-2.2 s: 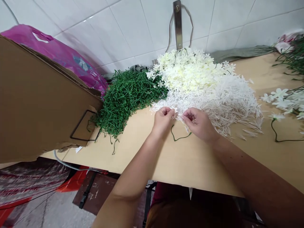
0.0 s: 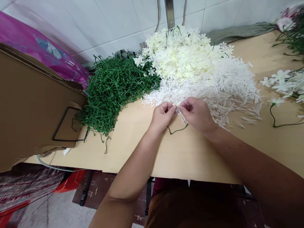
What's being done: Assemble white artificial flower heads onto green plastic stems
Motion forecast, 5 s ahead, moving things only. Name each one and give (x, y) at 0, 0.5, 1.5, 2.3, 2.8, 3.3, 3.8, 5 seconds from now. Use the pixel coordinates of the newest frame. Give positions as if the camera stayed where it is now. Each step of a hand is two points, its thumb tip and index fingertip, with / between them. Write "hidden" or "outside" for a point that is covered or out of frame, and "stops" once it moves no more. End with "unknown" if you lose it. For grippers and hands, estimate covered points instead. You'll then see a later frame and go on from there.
green plastic stem: (175, 132) (175, 132) (175, 132) (175, 132) (169, 130) (172, 128) (165, 129) (166, 130)
white artificial flower head: (177, 109) (179, 107) (179, 108) (176, 108) (172, 120) (176, 114) stops
left hand: (176, 106)/(174, 110) (181, 107)/(178, 111) (179, 107)/(177, 105) (178, 105)/(173, 108) (167, 121)/(167, 121) (168, 115)/(168, 115) (175, 115)/(174, 117) (174, 114)/(172, 118)
right hand: (181, 107)/(182, 110) (183, 107)/(184, 110) (179, 107)/(181, 109) (171, 111)/(179, 112) (168, 122)/(176, 124) (173, 116)/(179, 117) (174, 114)/(180, 116) (176, 115)/(181, 118)

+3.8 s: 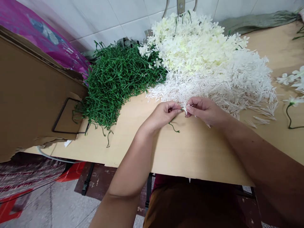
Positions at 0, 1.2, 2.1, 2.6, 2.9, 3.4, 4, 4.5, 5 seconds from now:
green plastic stem: (172, 125) (172, 126) (177, 124) (176, 122) (178, 123) (173, 125) (173, 125) (176, 124) (178, 123)
left hand: (182, 111)/(181, 113) (181, 109)/(179, 114) (183, 105)/(179, 110) (186, 106)/(179, 111) (190, 99)/(185, 109) (192, 103)/(184, 112) (192, 104)/(183, 113) (194, 102)/(183, 113) (189, 101)/(183, 111)

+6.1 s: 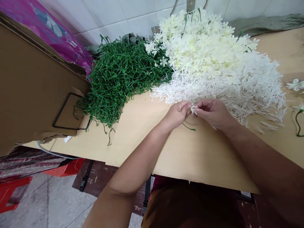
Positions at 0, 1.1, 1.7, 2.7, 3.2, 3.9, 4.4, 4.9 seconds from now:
green plastic stem: (185, 125) (182, 126) (185, 125) (173, 129) stops
white artificial flower head: (193, 110) (193, 110) (191, 109) (194, 132) stops
white artificial flower head: hidden hidden hidden hidden hidden hidden (203, 63) (194, 88)
left hand: (199, 101)/(187, 113) (200, 104)/(191, 114) (193, 104)/(187, 113) (191, 101)/(188, 110) (181, 91)/(191, 110) (177, 88)/(182, 98) (182, 90)/(186, 100) (191, 93)/(189, 91)
right hand: (189, 113)/(195, 114) (189, 113)/(195, 113) (191, 111)/(196, 114) (181, 121)/(181, 124) (151, 113)/(161, 128) (185, 81)/(185, 86) (204, 62)/(202, 65) (193, 85)/(199, 84)

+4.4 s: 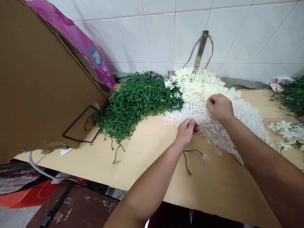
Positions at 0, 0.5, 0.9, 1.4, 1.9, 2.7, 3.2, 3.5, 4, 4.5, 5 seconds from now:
white artificial flower head: (208, 101) (207, 119) (193, 120) (194, 121) (197, 123) (199, 128) (200, 127) (199, 127) (203, 126) stops
left hand: (195, 119)/(198, 127) (203, 122)/(200, 120) (196, 117)/(190, 123) (194, 119)/(189, 124) (199, 123)/(194, 127) (198, 127)/(196, 129) (198, 127)/(195, 130) (197, 128)/(197, 131) (202, 126)/(201, 129) (201, 127)/(199, 127) (199, 127)/(197, 128)
right hand: (209, 101)/(207, 102) (207, 117)/(210, 117) (206, 125)/(206, 126) (203, 124)/(199, 126) (206, 127)/(211, 125) (202, 128)/(203, 127) (204, 128)/(204, 128) (202, 127)/(202, 127) (204, 126)/(205, 125) (201, 127)/(203, 127) (202, 127)/(202, 128)

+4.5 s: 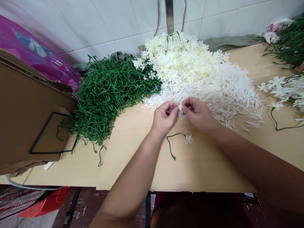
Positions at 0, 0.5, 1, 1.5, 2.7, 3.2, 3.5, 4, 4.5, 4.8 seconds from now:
green plastic stem: (168, 137) (168, 137) (168, 137) (168, 137) (168, 137) (168, 137) (171, 143) (168, 132) (170, 127) (169, 118)
white artificial flower head: (189, 138) (189, 138) (189, 138) (189, 138) (189, 138) (189, 138) (188, 137) (180, 121) (180, 115) (179, 111)
white artificial flower head: (180, 108) (180, 109) (179, 108) (180, 107) (180, 109) (187, 102) stops
left hand: (180, 108)/(179, 108) (178, 108)/(176, 110) (180, 106)/(174, 109) (181, 105)/(174, 109) (182, 105)/(178, 107) (179, 129)/(176, 128) (178, 164)/(180, 155) (174, 145)/(175, 140) (174, 132)/(173, 132) (172, 119)/(172, 121)
right hand: (181, 108)/(182, 108) (178, 108)/(181, 108) (181, 105)/(184, 107) (177, 109)/(184, 113) (179, 109)/(184, 106) (180, 105)/(188, 104) stops

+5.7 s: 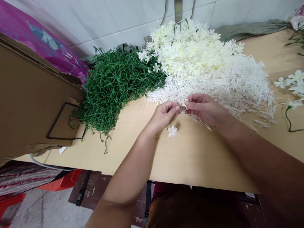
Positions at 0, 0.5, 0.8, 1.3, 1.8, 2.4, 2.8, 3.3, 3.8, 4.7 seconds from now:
white artificial flower head: (172, 131) (171, 130) (177, 132) (171, 133) (169, 132) (167, 131) (164, 129) (166, 131) (170, 126) (180, 131)
left hand: (185, 107)/(178, 111) (185, 105)/(178, 110) (182, 106)/(178, 111) (185, 105)/(178, 112) (186, 105)/(179, 113) (187, 107)/(177, 113) (186, 104)/(177, 112) (186, 104)/(180, 114) (179, 109)/(179, 112) (180, 111)/(179, 116)
right hand: (184, 104)/(188, 103) (181, 106)/(188, 104) (178, 110)/(187, 107) (178, 110)/(185, 108) (180, 112)/(188, 109) (179, 115)/(187, 111) (180, 110)/(186, 108) (182, 106)/(186, 108) (179, 107)/(186, 108) (176, 111)/(187, 109)

